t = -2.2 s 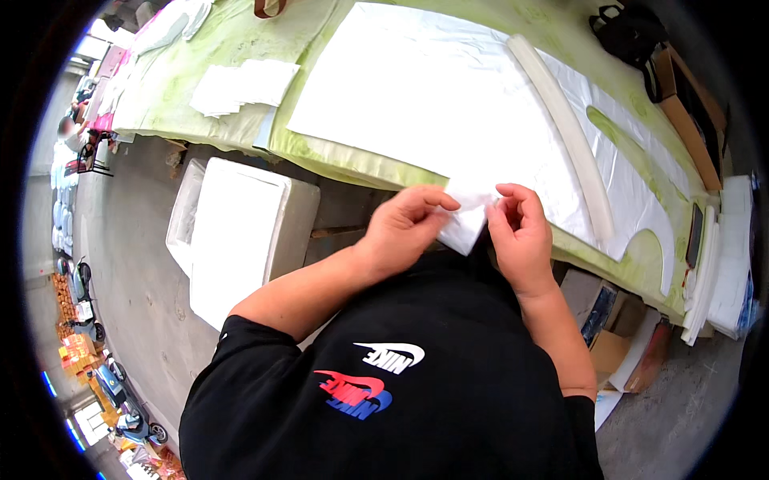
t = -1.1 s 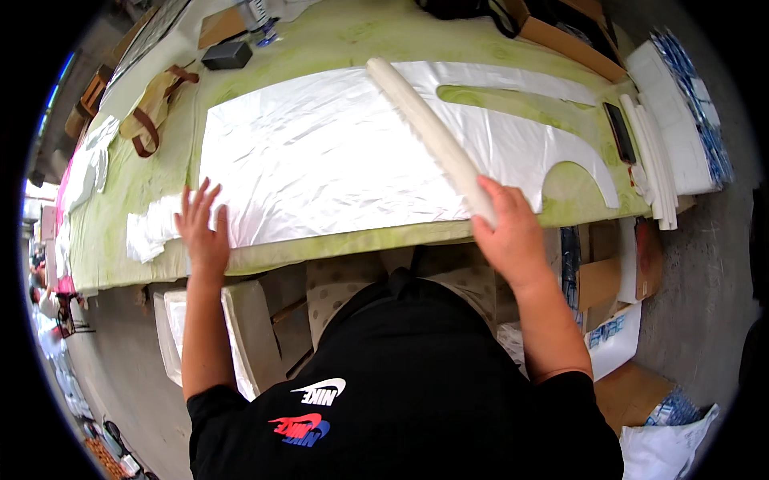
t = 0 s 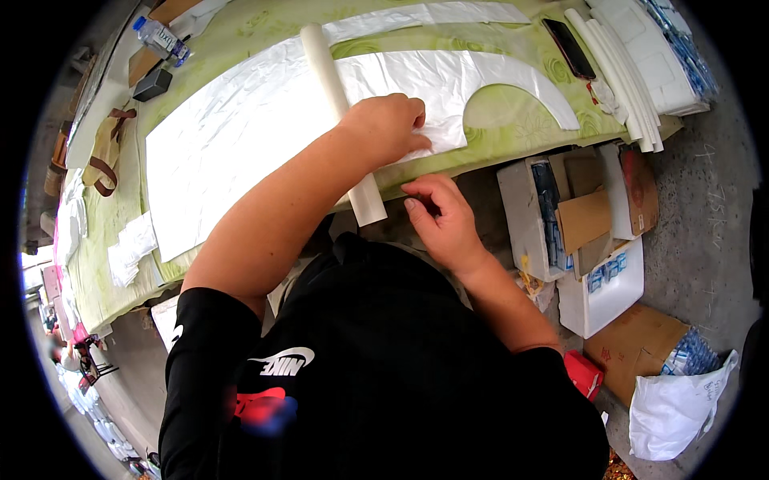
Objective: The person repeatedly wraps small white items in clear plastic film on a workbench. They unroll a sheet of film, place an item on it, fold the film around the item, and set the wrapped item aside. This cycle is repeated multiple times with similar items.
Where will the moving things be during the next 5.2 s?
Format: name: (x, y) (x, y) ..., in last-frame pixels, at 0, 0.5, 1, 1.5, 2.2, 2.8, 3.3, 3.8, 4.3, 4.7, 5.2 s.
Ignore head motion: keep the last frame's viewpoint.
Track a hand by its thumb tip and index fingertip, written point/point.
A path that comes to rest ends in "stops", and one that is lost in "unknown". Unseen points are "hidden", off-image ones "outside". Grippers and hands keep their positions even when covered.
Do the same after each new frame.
white foam tube: (338, 110) (338, 110) (338, 110) (338, 110) (338, 110) (338, 110) (338, 110) (304, 132) (271, 148) (251, 157) (254, 155)
white plastic apron: (294, 126) (294, 120) (290, 120) (290, 116) (396, 114) (305, 129) (273, 140) (229, 151) (217, 154) (210, 155) (210, 157)
left hand: (418, 138)/(410, 126) (409, 123)/(403, 119) (405, 122)/(400, 125) (396, 114)/(391, 117) (475, 57)/(456, 43) (201, 139)/(189, 128) (261, 137)/(252, 109) (301, 143)/(306, 101) (292, 160)/(287, 133) (267, 189)/(247, 152) (270, 190)/(248, 152)
right hand: (409, 204)/(408, 188) (444, 140)/(439, 126) (436, 178)/(433, 159) (425, 150)/(423, 135) (460, 89)/(457, 45) (512, 67)/(529, 50) (506, 114)/(513, 98) (331, 212)/(318, 196) (332, 133)/(323, 102) (280, 104)/(286, 74) (476, 43)/(499, 15)

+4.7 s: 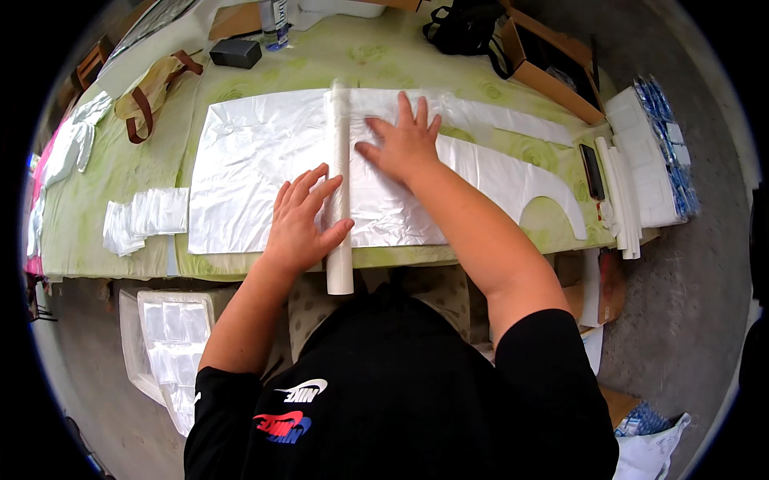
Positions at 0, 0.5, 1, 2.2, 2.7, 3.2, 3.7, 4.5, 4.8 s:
white foam tube: (340, 186) (346, 186) (340, 186) (252, 184) (203, 176) (194, 170) (337, 172) (434, 224) (393, 184)
white plastic apron: (288, 162) (288, 164) (278, 164) (249, 169) (205, 165) (195, 154) (332, 156) (324, 140) (324, 216)
left hand: (344, 222)/(336, 179) (347, 225)/(339, 180) (343, 222)/(329, 173) (256, 207)/(253, 178) (225, 200)/(187, 169) (205, 180)/(185, 147) (334, 163)/(311, 123) (332, 128)/(324, 116) (342, 186)/(337, 164)
right hand: (368, 145)/(379, 118) (532, 153)/(556, 136) (368, 192)/(364, 146) (330, 287)/(323, 279) (364, 294)/(360, 289) (380, 295)/(377, 290) (344, 293)/(343, 237) (480, 319)/(480, 284) (446, 247)/(455, 218)

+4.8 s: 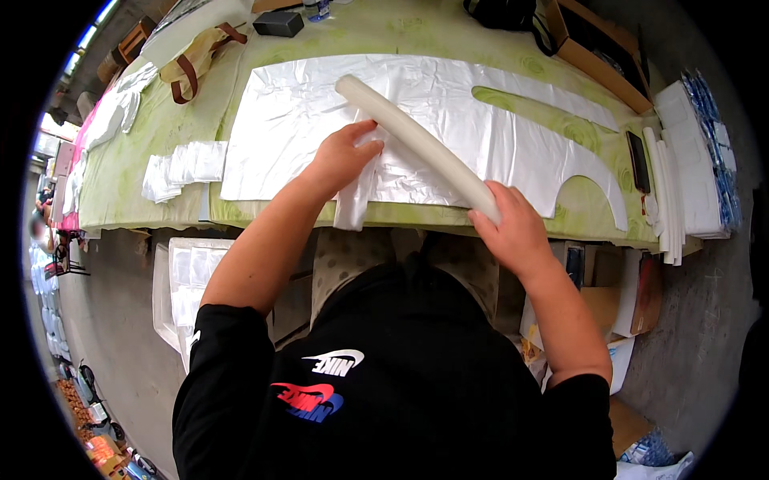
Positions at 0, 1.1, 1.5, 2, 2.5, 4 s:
white foam tube: (423, 144) (485, 132) stops
white plastic apron: (358, 178) (407, 225) (401, 179) (416, 237) (425, 241) (414, 215)
left hand: (375, 146)/(373, 127) (377, 238)/(393, 198) (393, 208)/(386, 201) (387, 213)/(405, 187) (391, 214)/(400, 192) (396, 233)/(416, 190)
right hand: (475, 215)/(487, 186) (423, 219)/(415, 208) (415, 194)/(424, 198) (421, 224)/(410, 188) (434, 223)/(425, 219) (424, 231)/(437, 206)

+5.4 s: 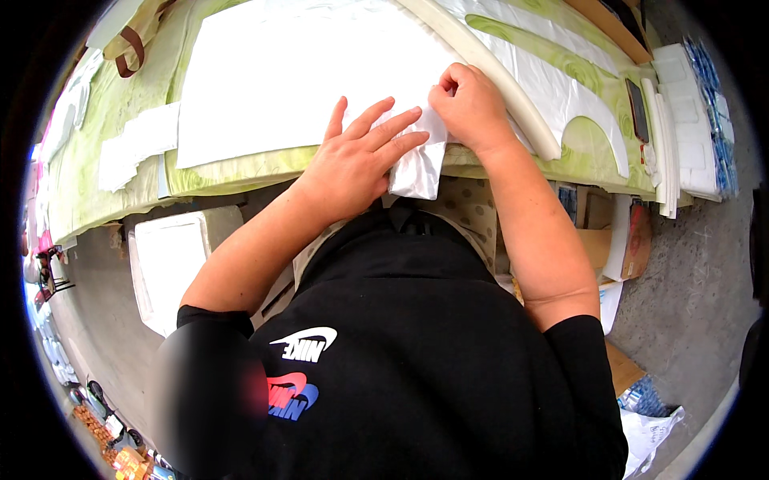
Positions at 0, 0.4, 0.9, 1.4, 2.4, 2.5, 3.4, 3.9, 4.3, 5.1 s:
white plastic apron: (419, 154) (424, 144) (420, 162) (435, 115) (439, 112) (440, 113) (362, 188) (177, 135) (167, 124) (163, 119)
left hand: (378, 170)/(420, 137) (380, 162)/(420, 134) (378, 160)/(413, 129) (404, 124)/(394, 120) (426, 140)/(437, 95) (423, 143)/(436, 98) (355, 183)/(337, 156) (171, 128)/(176, 109) (167, 127)/(170, 109) (512, 149)/(539, 126)
right hand: (437, 90)/(444, 92) (458, 98)/(455, 84) (449, 167)/(439, 147) (443, 134)/(451, 136) (444, 115)/(445, 81) (445, 113)/(446, 81) (401, 160)/(402, 138) (403, 167)/(402, 152) (467, 134)/(471, 111) (468, 168)/(494, 136)

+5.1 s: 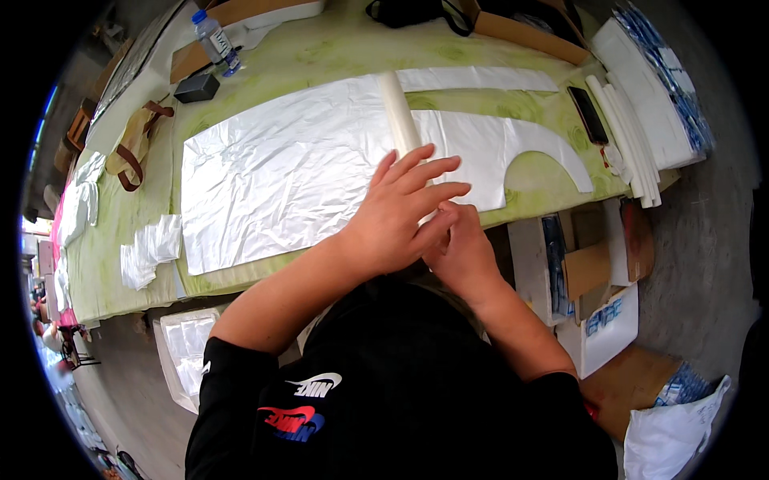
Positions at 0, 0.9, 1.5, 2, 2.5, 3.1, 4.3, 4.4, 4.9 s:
white foam tube: (407, 142) (389, 162) (389, 162) (389, 162) (389, 162) (354, 178) (310, 189) (300, 191) (280, 198)
white plastic apron: (342, 162) (338, 152) (418, 183) (329, 171) (310, 166) (293, 168) (270, 179) (263, 181) (252, 179)
left hand: (443, 219)/(462, 190) (460, 170)/(454, 168) (483, 104)/(473, 104) (270, 167)/(258, 146) (364, 193)/(358, 158) (369, 185)/(371, 169) (289, 206)/(308, 187) (277, 207)/(291, 175) (282, 244)/(280, 217)
right hand: (421, 240)/(438, 205) (475, 202)/(479, 182) (481, 157)/(484, 125) (497, 139)/(510, 121) (448, 191)/(451, 168) (410, 183)/(407, 156) (324, 261)/(314, 252) (310, 261)/(302, 251) (327, 277)/(318, 270)

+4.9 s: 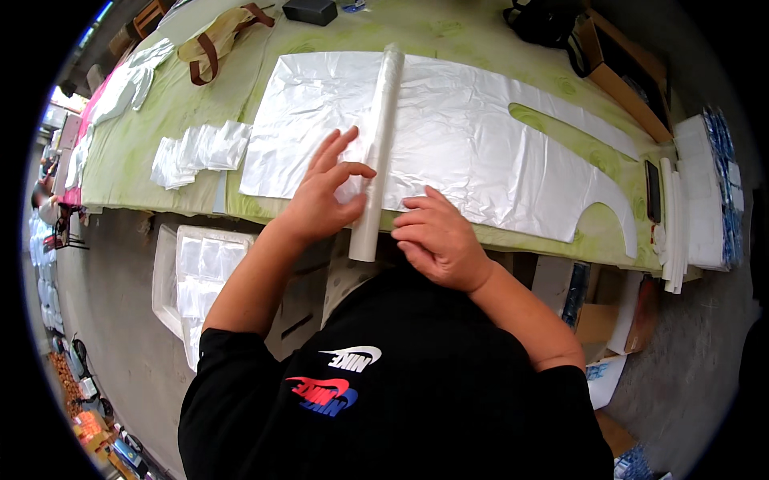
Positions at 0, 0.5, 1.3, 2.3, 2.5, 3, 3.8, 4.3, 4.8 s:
white foam tube: (377, 150) (321, 141) (288, 120) (484, 236) (510, 202) (503, 134) (528, 143) stops
white plastic apron: (330, 120) (317, 116) (293, 103) (396, 84) (417, 127) (441, 171) (453, 231) (446, 167) (439, 171)
left hand: (359, 196)/(370, 168) (323, 174)/(323, 129) (298, 108)/(282, 81) (399, 55)/(392, 52) (426, 116)/(427, 105) (438, 238)/(446, 226) (427, 230)/(444, 190) (432, 194)/(424, 149) (426, 196)/(423, 154)
right hand: (403, 245)/(399, 236) (413, 256)/(410, 248) (432, 258)/(433, 240) (513, 321)/(508, 279) (528, 305)/(534, 263) (545, 204)/(545, 169) (467, 222)/(456, 203) (447, 162)/(461, 178) (450, 177)/(456, 169)

